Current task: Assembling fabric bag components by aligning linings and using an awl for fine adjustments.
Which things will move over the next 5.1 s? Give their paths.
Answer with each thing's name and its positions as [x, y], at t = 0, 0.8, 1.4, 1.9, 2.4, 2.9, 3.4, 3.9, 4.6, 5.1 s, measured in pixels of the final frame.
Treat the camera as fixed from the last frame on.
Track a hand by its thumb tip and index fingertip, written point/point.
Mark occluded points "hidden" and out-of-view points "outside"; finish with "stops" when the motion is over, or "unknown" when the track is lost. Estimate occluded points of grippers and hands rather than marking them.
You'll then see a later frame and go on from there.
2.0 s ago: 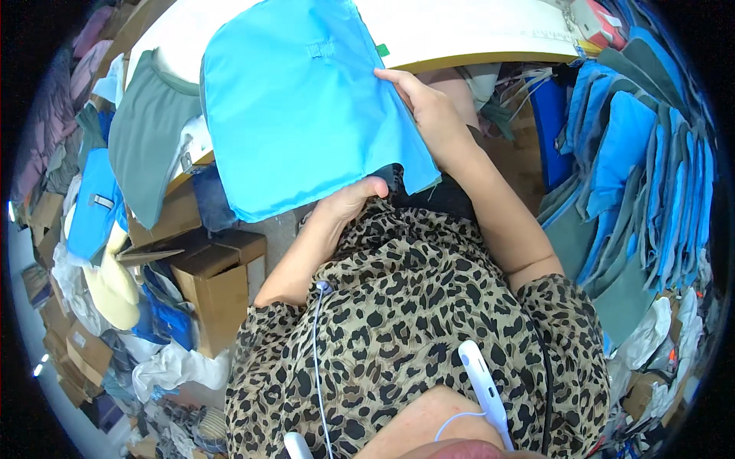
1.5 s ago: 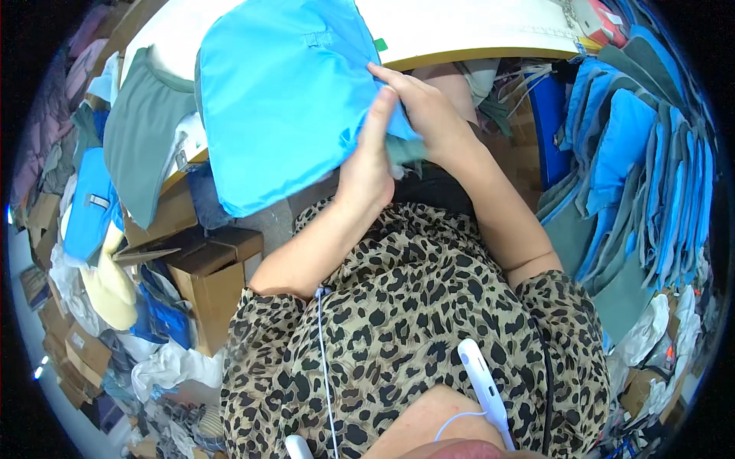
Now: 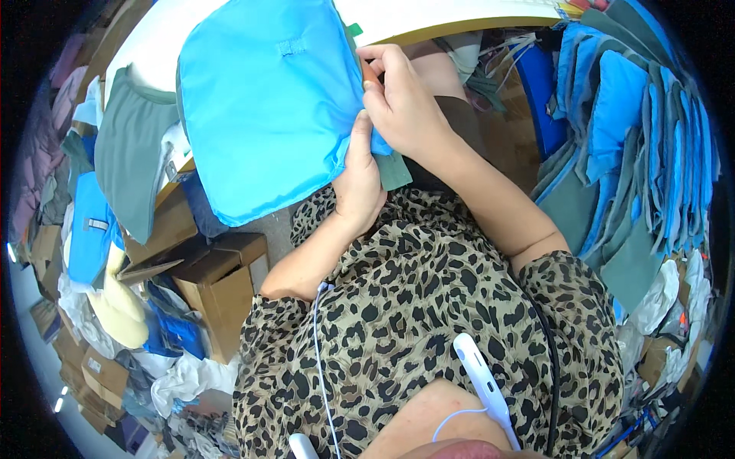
blue-lined gray-green fabric bag panel: [273, 109] [280, 108] [267, 115] [264, 117] [271, 115] [256, 61] [270, 86] [277, 100] [281, 102] [256, 105]
awl with orange wooden handle: [369, 72] [369, 50] [334, 31] [332, 34] [337, 30] [362, 38] [359, 53] [351, 61] [350, 35] [346, 52]
left hand: [366, 114]/[360, 100] [374, 121]/[362, 107] [352, 123]/[334, 109] [344, 119]/[325, 106] [351, 126]/[340, 112] [370, 169]/[379, 66] [308, 72]/[323, 55] [281, 56]/[293, 40] [267, 13]/outside [238, 18]/[234, 13]
right hand: [373, 81]/[368, 52] [369, 59]/[368, 31] [332, 40]/[333, 15] [334, 44]/[331, 19] [336, 35]/[338, 7] [358, 54]/[359, 28] [364, 59]/[360, 39] [357, 73]/[351, 53] [346, 39]/[333, 17] [345, 63]/[312, 28]

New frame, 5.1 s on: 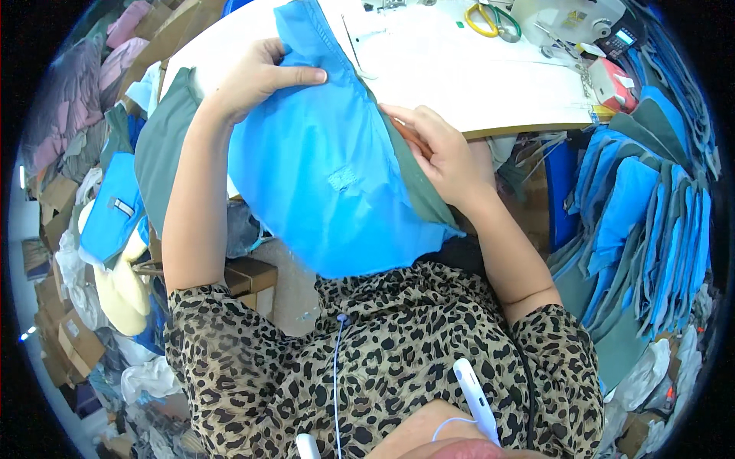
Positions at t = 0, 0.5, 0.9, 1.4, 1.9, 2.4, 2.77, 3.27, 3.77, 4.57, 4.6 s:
blue-lined gray-green fabric bag panel: [325, 158] [311, 145] [321, 144] [329, 178] [340, 213] [345, 229] [343, 222] [322, 161] [346, 149] [361, 165] [359, 165]
awl with orange wooden handle: [408, 133] [400, 119] [394, 107] [417, 158] [411, 178] [413, 198] [419, 194] [405, 141] [427, 155] [423, 150] [423, 149]
left hand: [328, 77]/[317, 64] [397, 182]/[394, 124] [320, 82]/[248, 41] [324, 121]/[326, 112] [368, 174]/[358, 154] [376, 193]/[368, 181] [372, 189]/[368, 170] [328, 86]/[316, 64] [418, 192]/[413, 148] [396, 136]/[396, 126] [397, 135]/[395, 125]
right hand: [404, 141]/[386, 106] [399, 133]/[389, 100] [401, 122]/[378, 97] [421, 165]/[393, 137] [419, 187]/[396, 165] [418, 205]/[401, 185] [424, 203]/[406, 183] [413, 151]/[400, 128] [432, 159]/[428, 153] [430, 161]/[425, 148] [430, 161]/[425, 148]

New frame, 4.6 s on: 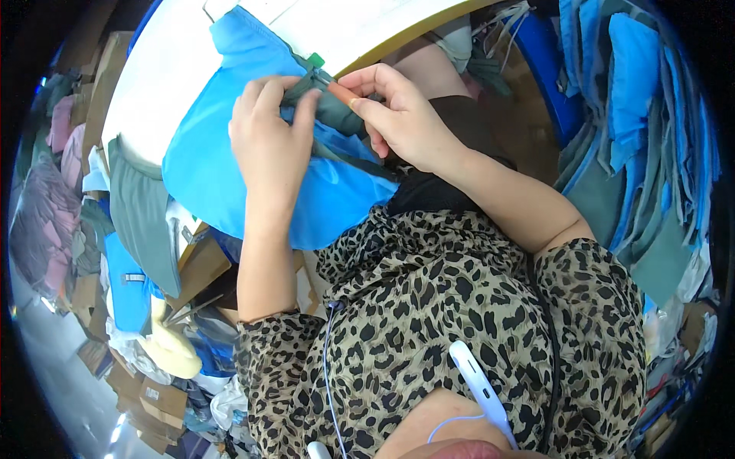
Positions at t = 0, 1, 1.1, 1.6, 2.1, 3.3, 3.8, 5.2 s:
blue-lined gray-green fabric bag panel: [276, 149] [270, 144] [270, 145] [278, 147] [272, 143] [272, 151] [260, 148] [260, 142]
awl with orange wooden handle: [340, 92] [338, 89] [338, 87] [339, 84] [338, 79] [337, 50] [343, 54] [342, 79]
left hand: [301, 94]/[293, 84] [308, 80]/[307, 75] [309, 79]/[309, 74] [274, 76]/[276, 73] [300, 76]/[299, 71] [268, 90]/[274, 83] [293, 97]/[278, 77] [287, 69]/[281, 58]
right hand: [353, 102]/[344, 88] [346, 101]/[337, 85] [347, 97]/[336, 80] [352, 98]/[338, 76] [350, 92]/[336, 72] [314, 81]/[314, 60] [322, 92]/[327, 70] [354, 92]/[331, 67]

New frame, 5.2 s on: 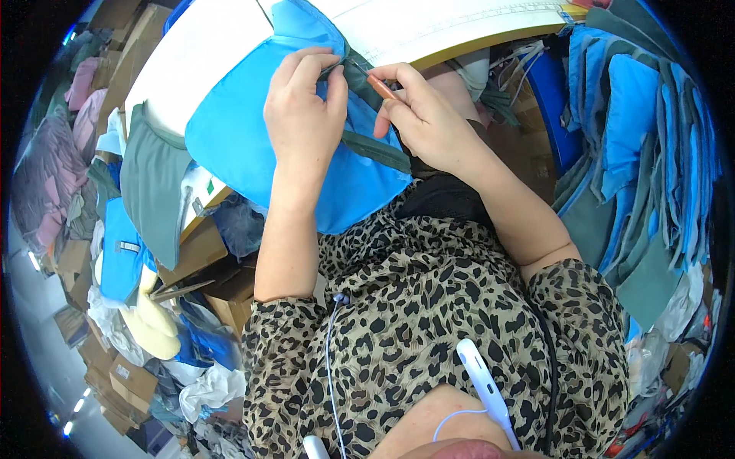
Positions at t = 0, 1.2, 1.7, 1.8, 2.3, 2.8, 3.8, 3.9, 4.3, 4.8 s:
blue-lined gray-green fabric bag panel: [296, 126] [313, 125] [316, 147] [315, 157] [311, 172] [309, 181] [311, 175] [309, 177] [312, 182] [315, 186]
awl with orange wooden handle: [379, 86] [386, 79] [385, 92] [385, 95] [394, 112] [385, 116] [389, 108] [384, 115] [379, 120] [377, 115]
left hand: [334, 68]/[331, 57] [303, 47]/[227, 6] [340, 73]/[326, 58] [345, 93]/[331, 74] [339, 107]/[329, 92] [344, 120]/[330, 107] [303, 101]/[309, 87] [303, 105]/[315, 90] [312, 114]/[318, 102] [329, 112]/[324, 98]
right hand: [388, 99]/[371, 74] [393, 89]/[367, 70] [393, 99]/[365, 80] [394, 103]/[366, 87] [396, 121]/[368, 96] [388, 126]/[357, 101] [400, 119]/[370, 93] [391, 123]/[362, 97] [390, 129]/[359, 106] [386, 128]/[358, 106]

